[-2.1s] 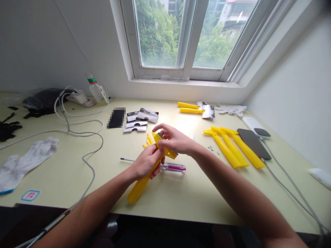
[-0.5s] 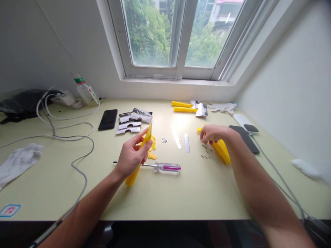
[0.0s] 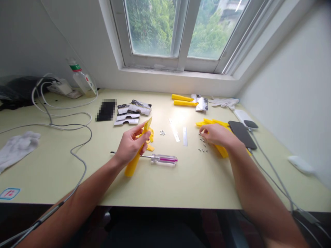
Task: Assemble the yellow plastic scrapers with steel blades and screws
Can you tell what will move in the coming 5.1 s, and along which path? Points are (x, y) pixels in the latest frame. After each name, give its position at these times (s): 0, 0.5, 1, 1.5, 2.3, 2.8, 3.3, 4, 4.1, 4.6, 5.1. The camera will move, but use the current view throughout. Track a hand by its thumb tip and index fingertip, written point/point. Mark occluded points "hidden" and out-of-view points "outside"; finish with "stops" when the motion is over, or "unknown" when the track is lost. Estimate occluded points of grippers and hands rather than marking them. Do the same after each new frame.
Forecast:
yellow plastic scraper with steel blade: (140, 147) (143, 154) (140, 154) (142, 156) (145, 157) (145, 158) (145, 157) (141, 156) (139, 152) (132, 146) (136, 149)
screwdriver with clear and purple handle: (154, 158) (154, 158) (154, 158) (154, 158) (154, 158) (154, 158) (154, 158) (154, 158) (154, 158) (169, 142) (193, 120)
small steel screw: hidden hidden hidden (171, 137) (166, 140) (166, 140) (166, 139) (161, 134) (154, 128) (144, 121) (153, 126)
left hand: (153, 132)/(150, 132) (156, 137)/(153, 143) (153, 136)/(151, 142) (156, 137)/(154, 145) (160, 141)/(158, 149) (160, 141)/(158, 149) (159, 140)/(159, 147) (159, 141)/(153, 144) (153, 135)/(147, 140) (144, 128)/(139, 134) (149, 133)/(144, 137)
right hand: (205, 134)/(201, 134) (200, 133)/(198, 136) (199, 135)/(198, 137) (178, 139)/(173, 140) (170, 140)/(168, 141) (168, 140)/(168, 141) (169, 140)/(168, 141) (170, 138)/(174, 137) (165, 153)/(169, 147) (185, 135)/(182, 131) (211, 116)/(218, 113)

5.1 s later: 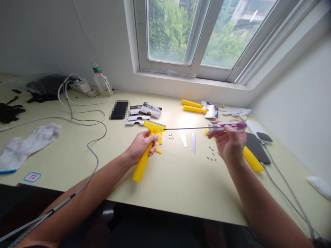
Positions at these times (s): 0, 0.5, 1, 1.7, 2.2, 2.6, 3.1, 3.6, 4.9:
screwdriver with clear and purple handle: (208, 127) (206, 128) (204, 129) (196, 129) (199, 131) (202, 129) (204, 129) (204, 130) (199, 130)
small steel screw: (164, 130) (164, 130) (161, 129) (155, 125) (157, 126) stops
left hand: (160, 136)/(155, 139) (161, 136)/(156, 140) (160, 136)/(153, 138) (156, 131)/(149, 135) (157, 131)/(151, 136) (158, 132)/(151, 139) (159, 133)/(153, 138) stops
right hand: (225, 125)/(232, 123) (221, 125)/(227, 123) (211, 130)/(236, 120) (217, 129)/(218, 123) (225, 127)/(219, 126) (217, 134)/(220, 120) (215, 133)/(217, 120) (214, 134)/(216, 121) (213, 132)/(214, 124)

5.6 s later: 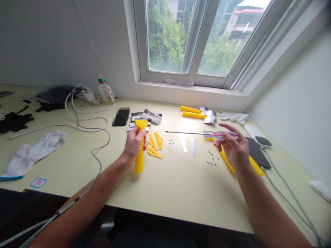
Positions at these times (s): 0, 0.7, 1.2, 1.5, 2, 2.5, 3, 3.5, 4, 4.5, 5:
yellow plastic scraper with steel blade: (140, 145) (147, 151) (150, 155) (152, 156) (157, 159) (159, 157) (164, 152) (164, 151) (161, 161) (163, 166) (162, 167)
screwdriver with clear and purple handle: (204, 134) (160, 166) stops
left hand: (147, 130)/(144, 135) (152, 132)/(147, 131) (160, 137)/(154, 137) (164, 142)/(156, 142) (170, 153)/(163, 155) (171, 155)/(164, 155) (165, 157)/(177, 151) (165, 157)/(177, 150) (172, 154)/(178, 147) stops
right hand: (221, 133)/(218, 125) (174, 153)/(170, 149) (177, 151)/(176, 153) (179, 149)/(180, 147) (177, 152)/(178, 151) (177, 152)/(178, 143) (190, 144)/(188, 143) (213, 152)/(212, 155) (188, 153)/(187, 151) (185, 151)/(182, 150) (184, 152)/(182, 151)

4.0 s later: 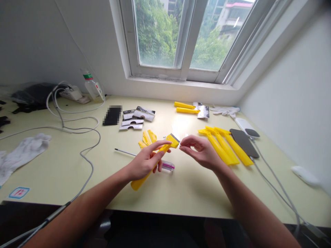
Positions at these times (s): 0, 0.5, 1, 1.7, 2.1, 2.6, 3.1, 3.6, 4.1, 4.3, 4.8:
yellow plastic scraper with steel blade: (155, 159) (157, 164) (156, 165) (154, 167) (154, 168) (143, 150) stops
screwdriver with clear and purple handle: (163, 165) (163, 165) (163, 165) (163, 165) (163, 165) (157, 160) (201, 130) (200, 127) (199, 127) (197, 129) (199, 141)
small steel screw: (180, 144) (176, 146) (176, 146) (176, 148) (169, 142) (162, 135) (155, 128) (157, 127) (155, 126) stops
left hand: (166, 151)/(172, 144) (167, 152)/(173, 144) (168, 152)/(172, 144) (167, 155)/(173, 146) (166, 153)/(172, 145) (150, 135)/(151, 126) (148, 134)/(149, 125) (150, 136)/(151, 127) stops
right hand: (182, 149)/(181, 147) (179, 148)/(176, 146) (178, 148)/(176, 148) (177, 149)/(180, 145) (178, 148)/(179, 136) (170, 166)/(163, 159) (226, 123)/(224, 123) (226, 122)/(224, 122) (227, 125)/(225, 124) (227, 132)/(227, 128) (225, 154)/(232, 144)

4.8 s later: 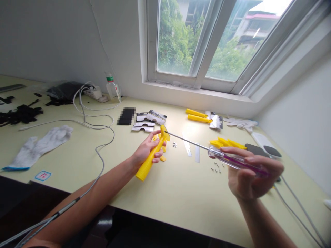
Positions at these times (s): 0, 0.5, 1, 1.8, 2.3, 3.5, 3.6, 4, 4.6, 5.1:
screwdriver with clear and purple handle: (214, 152) (211, 138) (208, 138) (206, 138) (207, 138) (206, 138) (206, 138) (206, 138) (206, 139) (201, 137)
right hand: (244, 170)/(252, 161) (232, 142)/(238, 135) (229, 141)/(231, 134) (227, 138)/(226, 133) (227, 138)/(226, 134) (225, 139)/(224, 138) (225, 138)/(224, 138) (226, 138)/(225, 138) (225, 136)/(223, 143) (221, 142)/(220, 134)

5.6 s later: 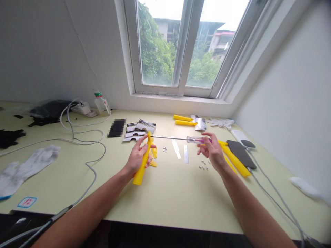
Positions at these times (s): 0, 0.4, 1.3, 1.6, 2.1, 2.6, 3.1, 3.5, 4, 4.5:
yellow plastic scraper with steel blade: (145, 158) (145, 160) (147, 159) (145, 158) (134, 147) (147, 136) (131, 135) (129, 136) (129, 136) (126, 137)
screwdriver with clear and purple handle: (186, 140) (185, 140) (187, 142) (185, 141) (177, 155) (155, 170) (153, 173) stops
black and white packaging card: (146, 126) (146, 126) (146, 126) (146, 126) (146, 126) (146, 126) (146, 126) (146, 125) (147, 121) (154, 141)
left hand: (150, 145)/(149, 136) (150, 147)/(150, 138) (151, 147)/(151, 138) (150, 145)/(148, 136) (137, 138)/(136, 126) (153, 135)/(142, 116) (133, 128)/(124, 119) (130, 128)/(122, 122) (129, 128)/(122, 124) (121, 132)/(118, 131)
right hand: (202, 138)/(201, 134) (200, 141)/(200, 133) (203, 140)/(202, 136) (197, 145)/(198, 139) (198, 152)/(191, 147) (167, 176)/(167, 173) (163, 144)/(164, 143) (145, 131)/(154, 127) (146, 127)/(149, 128) (161, 144)/(163, 147)

